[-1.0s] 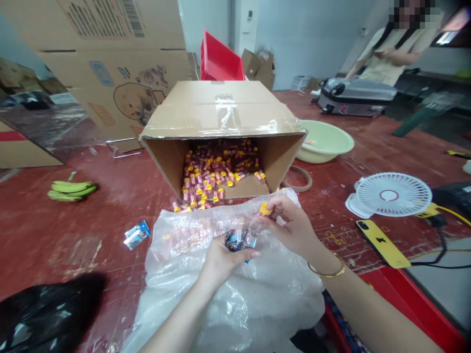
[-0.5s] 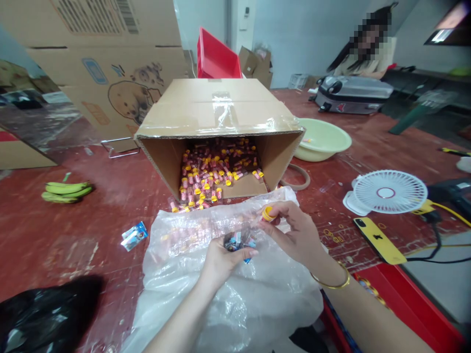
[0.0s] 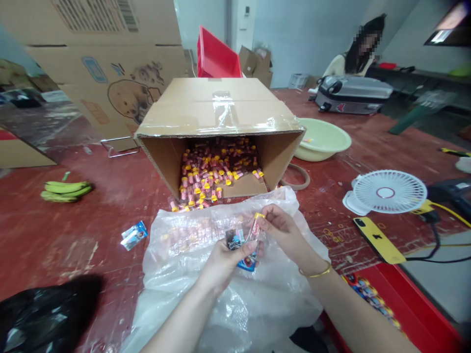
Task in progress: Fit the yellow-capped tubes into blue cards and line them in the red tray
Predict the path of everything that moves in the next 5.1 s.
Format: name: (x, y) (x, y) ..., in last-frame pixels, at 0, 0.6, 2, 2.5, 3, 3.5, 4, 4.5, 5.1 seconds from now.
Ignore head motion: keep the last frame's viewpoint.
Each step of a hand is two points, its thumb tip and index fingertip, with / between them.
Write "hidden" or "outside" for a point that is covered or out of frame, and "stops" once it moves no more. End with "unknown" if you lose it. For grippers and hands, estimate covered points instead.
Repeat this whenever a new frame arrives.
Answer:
stack of blue cards: (238, 245) (247, 233) hidden (256, 236) (227, 231) (229, 226) (227, 226) (234, 225) (255, 235)
yellow-capped tube: (255, 228) (264, 239) outside hidden hidden hidden hidden hidden hidden
yellow-capped tube: hidden hidden hidden hidden (254, 171) (254, 194) (242, 222) (251, 228) (276, 235)
left hand: (258, 240)/(257, 238) (270, 237)/(268, 236) unknown
right hand: (259, 220)/(263, 223) (256, 260)/(264, 229) outside outside (245, 168)/(246, 166) (255, 203)/(261, 191) (240, 255)/(242, 214) (246, 249)/(250, 219) (264, 257)/(276, 224)

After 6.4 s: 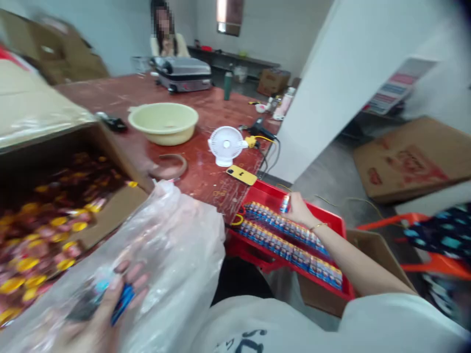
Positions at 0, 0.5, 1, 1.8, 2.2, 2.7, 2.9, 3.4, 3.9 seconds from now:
stack of blue cards: hidden hidden (107, 286) outside outside (36, 345) (34, 346) (35, 347) outside
yellow-capped tube: (285, 204) (329, 243) hidden hidden hidden hidden hidden hidden hidden
yellow-capped tube: hidden hidden hidden hidden (91, 259) (20, 280) outside outside (44, 325)
right hand: (282, 215)/(284, 200) (326, 245)/(327, 237) (282, 224)/(280, 211) unknown

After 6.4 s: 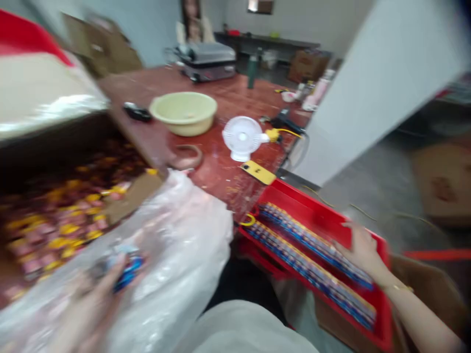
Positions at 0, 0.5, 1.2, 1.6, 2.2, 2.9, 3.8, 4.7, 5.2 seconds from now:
stack of blue cards: (120, 269) (56, 302) (73, 285) (80, 287) (93, 278) (83, 285) (84, 284) (79, 276) (86, 275)
yellow-capped tube: hidden (80, 209) (86, 234) (38, 243) (68, 243) (69, 240) (73, 244) (107, 261) (111, 263)
left hand: (134, 254)/(133, 257) (55, 289)/(79, 284) (86, 275)/(101, 266) (91, 279)/(106, 272) (99, 272)/(111, 270) (98, 281)/(103, 278) (98, 277)/(109, 278) (91, 262)/(117, 253) (101, 264)/(118, 255)
right hand: (329, 239)/(333, 225) (77, 222)/(78, 214) (80, 239)/(96, 222) (42, 257)/(52, 229) (59, 255)/(77, 231) (81, 249)/(65, 236) (81, 253)/(69, 240) (115, 287)/(99, 251) (115, 291)/(103, 250)

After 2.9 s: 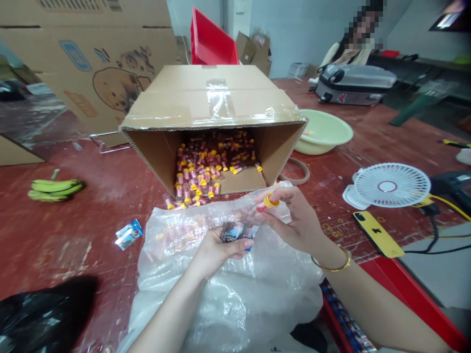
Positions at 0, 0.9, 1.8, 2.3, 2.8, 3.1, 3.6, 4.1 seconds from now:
stack of blue cards: (238, 234) (238, 234) (243, 228) (246, 231) (249, 233) (251, 228) (248, 230) (223, 228)
yellow-capped tube: (265, 206) (264, 210) (259, 230) (260, 234) (418, 288) (368, 272) hidden hidden
left hand: (253, 241)/(245, 238) (253, 238)/(248, 240) (262, 228)/(262, 228) (264, 233)/(262, 230) (262, 228)/(255, 229) (261, 224)/(260, 225) (261, 226)/(256, 228) (232, 224)/(234, 224)
right hand: (264, 215)/(272, 204) (262, 218)/(268, 207) (250, 251)/(257, 220) (249, 253)/(259, 220) (395, 279)/(435, 289) (376, 268)/(378, 270) (386, 259)/(409, 254) (208, 177)/(212, 180)

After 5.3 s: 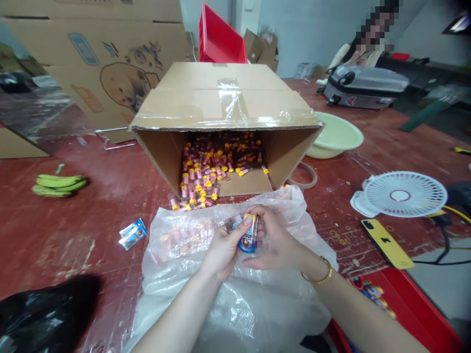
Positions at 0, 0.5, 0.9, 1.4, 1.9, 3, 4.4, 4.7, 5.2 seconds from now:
stack of blue cards: (235, 227) (240, 229) (243, 228) (246, 227) (259, 236) (217, 243) (227, 238) (228, 235) (232, 242)
yellow-capped tube: (251, 229) (258, 230) (262, 231) (264, 230) (403, 314) hidden hidden hidden hidden
yellow-capped tube: hidden hidden hidden hidden hidden (214, 190) (239, 204) (239, 209) (237, 231)
left hand: (255, 219)/(257, 219) (265, 228)/(264, 222) (268, 229)/(268, 222) (264, 225)/(265, 223) (272, 235)/(264, 239) (222, 236)/(223, 245) (237, 241)/(229, 236) (238, 238)/(231, 235) (240, 217)/(246, 220)
right hand: (245, 267)/(248, 219) (251, 253)/(257, 219) (254, 253)/(259, 220) (254, 247)/(267, 218) (396, 297)/(410, 304) (209, 187)/(211, 183) (241, 206)/(242, 200) (240, 206)/(243, 202) (230, 259)/(233, 220)

